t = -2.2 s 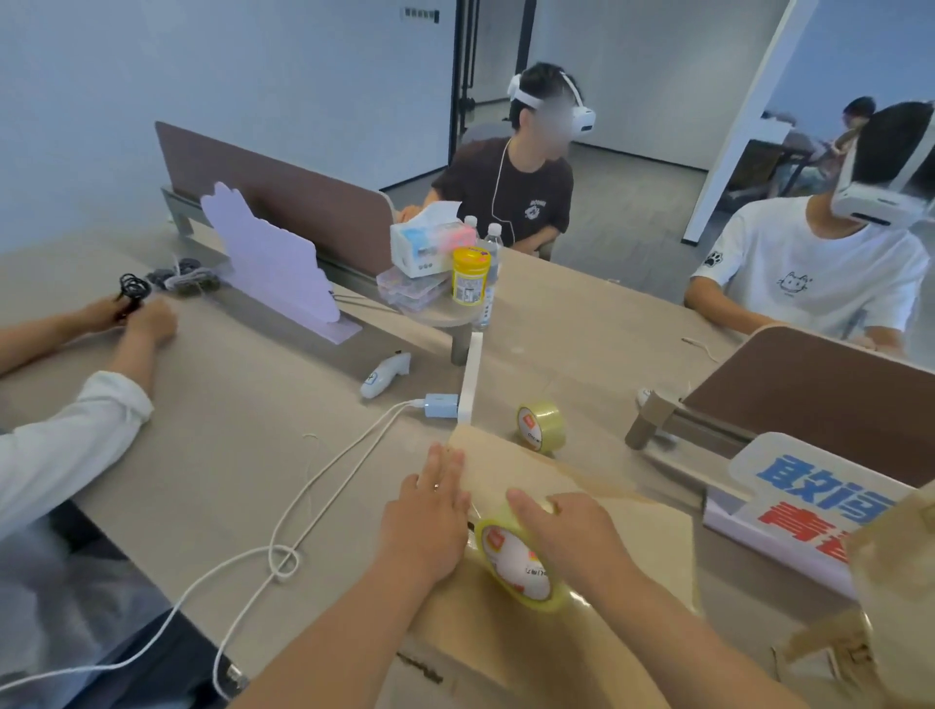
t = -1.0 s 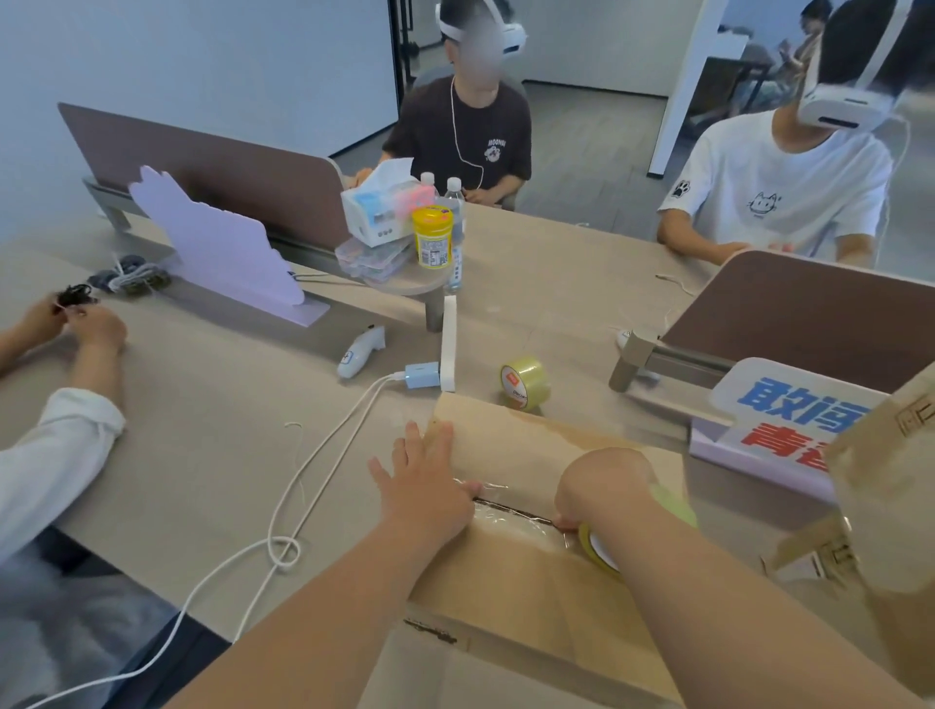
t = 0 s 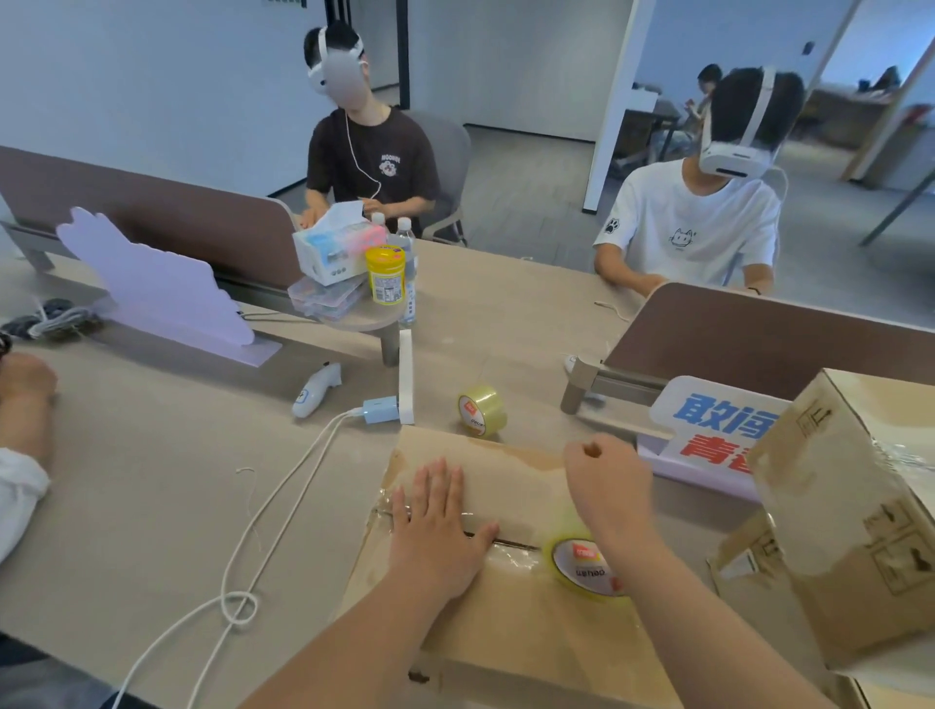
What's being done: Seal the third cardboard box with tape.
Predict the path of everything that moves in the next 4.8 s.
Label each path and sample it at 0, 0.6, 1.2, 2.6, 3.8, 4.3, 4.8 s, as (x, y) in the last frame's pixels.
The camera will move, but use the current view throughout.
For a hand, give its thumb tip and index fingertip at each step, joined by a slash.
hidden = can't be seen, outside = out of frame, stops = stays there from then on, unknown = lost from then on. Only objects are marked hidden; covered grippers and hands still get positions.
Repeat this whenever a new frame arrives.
roll of clear yellowish tape: (592, 556) (591, 554) (643, 562) (703, 632) (686, 603) stops
left hand: (492, 513)/(453, 456) (531, 540)/(506, 507) (529, 520)/(507, 465) (582, 532)/(587, 479) (730, 477)/(744, 439) outside outside
right hand: (580, 449)/(584, 472) (586, 494)/(617, 537) (600, 505)/(647, 525) (641, 553)/(694, 565) (747, 551)/(741, 556) outside outside

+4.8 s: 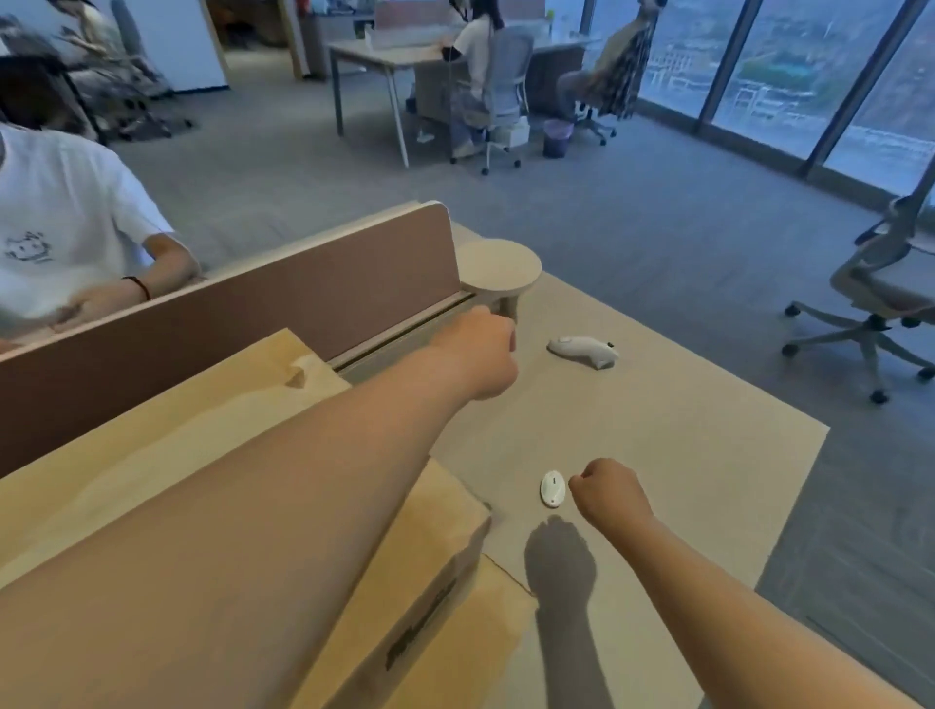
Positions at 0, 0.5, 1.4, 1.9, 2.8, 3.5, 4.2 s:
small white oval cutter: (552, 488) (541, 454) outside outside outside outside hidden
left hand: (503, 350)/(510, 346) (465, 370)/(452, 378) outside outside outside outside outside
right hand: (587, 483)/(589, 495) (530, 453)/(544, 463) outside outside outside outside outside

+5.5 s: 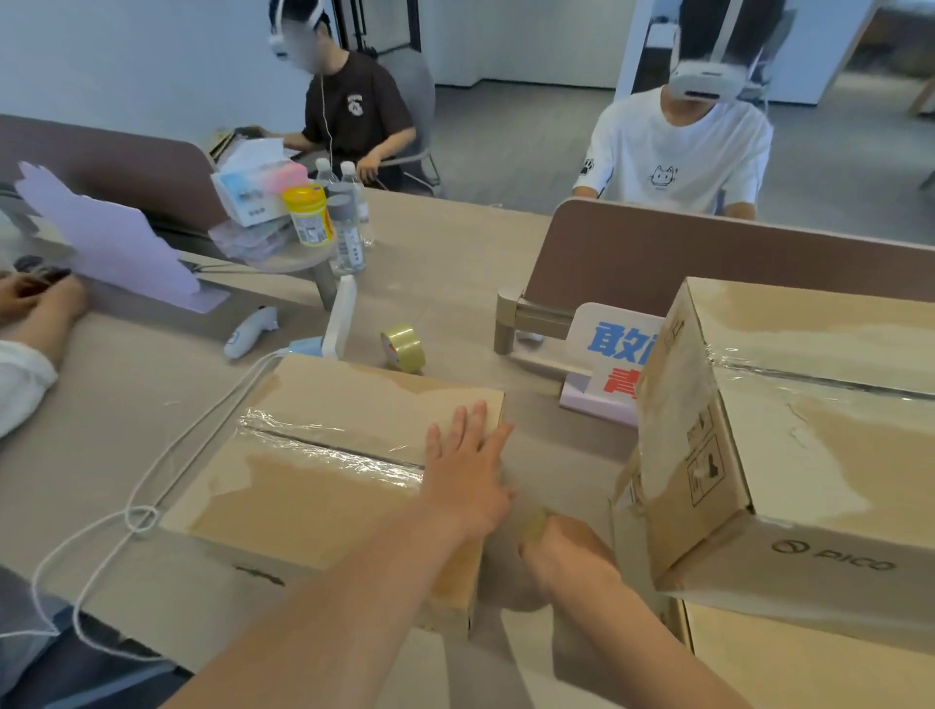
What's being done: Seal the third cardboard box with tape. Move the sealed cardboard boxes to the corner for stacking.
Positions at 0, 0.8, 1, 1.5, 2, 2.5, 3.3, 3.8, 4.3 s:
brown cardboard box: (343, 475) (343, 475) (343, 475) (343, 475) (343, 475) (351, 481) (303, 445) hidden hidden
roll of clear yellowish tape: (552, 534) (567, 485) (571, 475) (578, 452) (583, 471) (583, 471) (583, 471) (583, 471) hidden
left hand: (511, 476)/(507, 410) (491, 473)/(507, 409) (498, 473)/(512, 427) (498, 468)/(523, 427) (399, 406)/(416, 382) (289, 400)/(263, 415) (254, 331)/(259, 358) unknown
right hand: (532, 535)/(539, 535) (543, 522)/(544, 528) (546, 493)/(536, 522) (557, 464)/(549, 468) (511, 431)/(509, 437) (445, 454)/(487, 454) (428, 415)/(442, 442) unknown

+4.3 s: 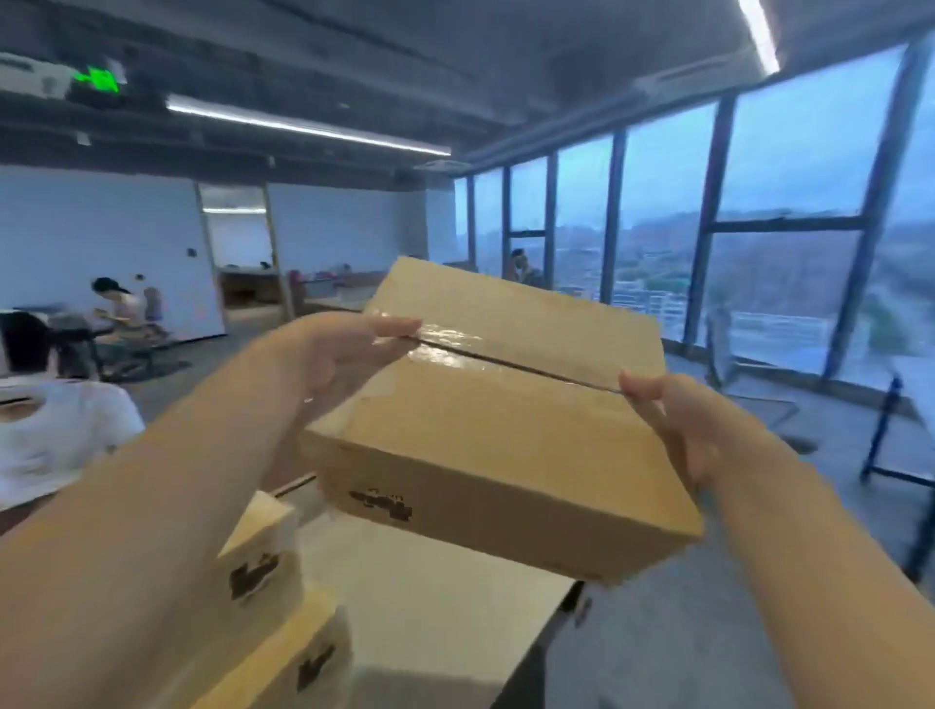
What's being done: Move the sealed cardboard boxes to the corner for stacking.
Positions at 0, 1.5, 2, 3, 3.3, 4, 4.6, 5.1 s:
brown cardboard box: (504, 417) outside hidden outside outside stops
left hand: (441, 333)/(430, 344) outside outside outside outside outside (647, 579)/(622, 567) (191, 652)/(181, 633)

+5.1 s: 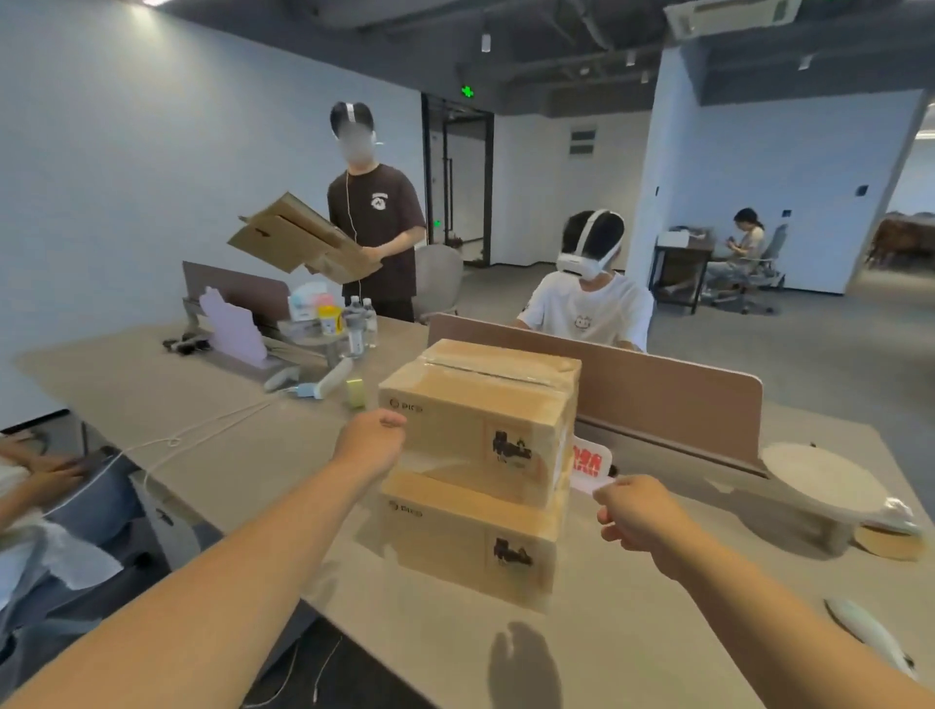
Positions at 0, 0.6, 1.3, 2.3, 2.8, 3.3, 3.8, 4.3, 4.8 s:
brown cardboard box: (479, 417) (487, 416) (434, 433) hidden hidden hidden hidden hidden hidden
left hand: (397, 429)/(411, 420) (437, 350)/(421, 366) (342, 365)/(330, 389) unknown
right hand: (601, 498)/(593, 508) (558, 378)/(561, 403) (500, 359)/(504, 389) unknown

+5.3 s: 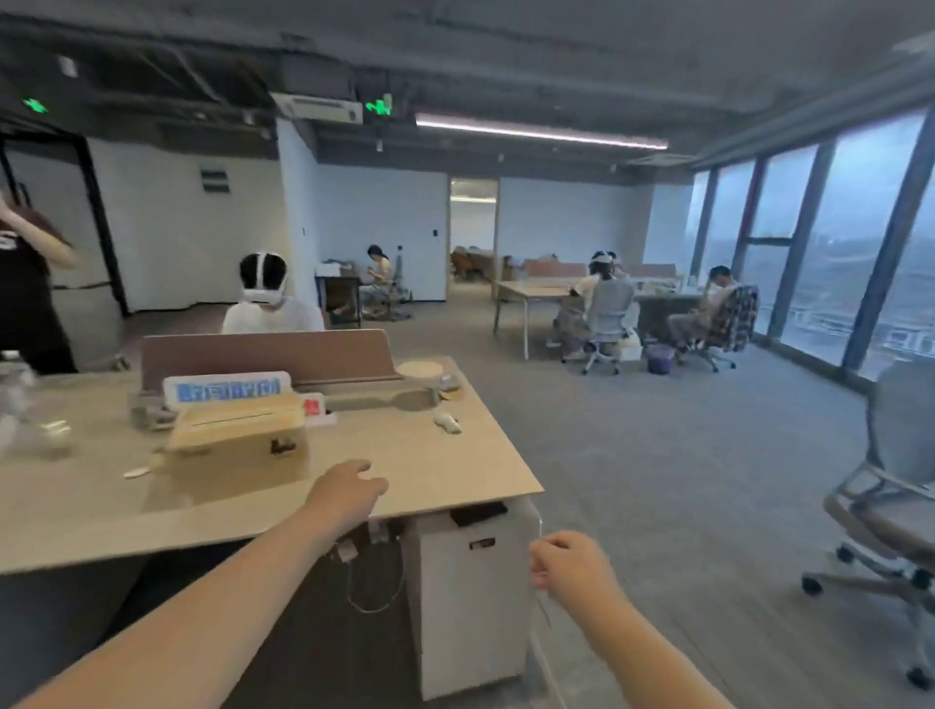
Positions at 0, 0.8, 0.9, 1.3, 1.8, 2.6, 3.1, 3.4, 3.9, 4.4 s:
brown cardboard box: (238, 443) (238, 443) (238, 443) (247, 440) (278, 420) (623, 558) outside hidden hidden hidden
left hand: (385, 476)/(373, 458) (194, 406)/(196, 404) (194, 408)/(196, 411) (208, 414)/(180, 421) (259, 371)/(240, 377) (615, 448)/(589, 457) outside unknown
right hand: (535, 555)/(532, 567) (301, 389)/(298, 394) (290, 399)/(288, 403) (280, 401)/(301, 406) (324, 397)/(340, 412) (707, 573)/(743, 613) unknown

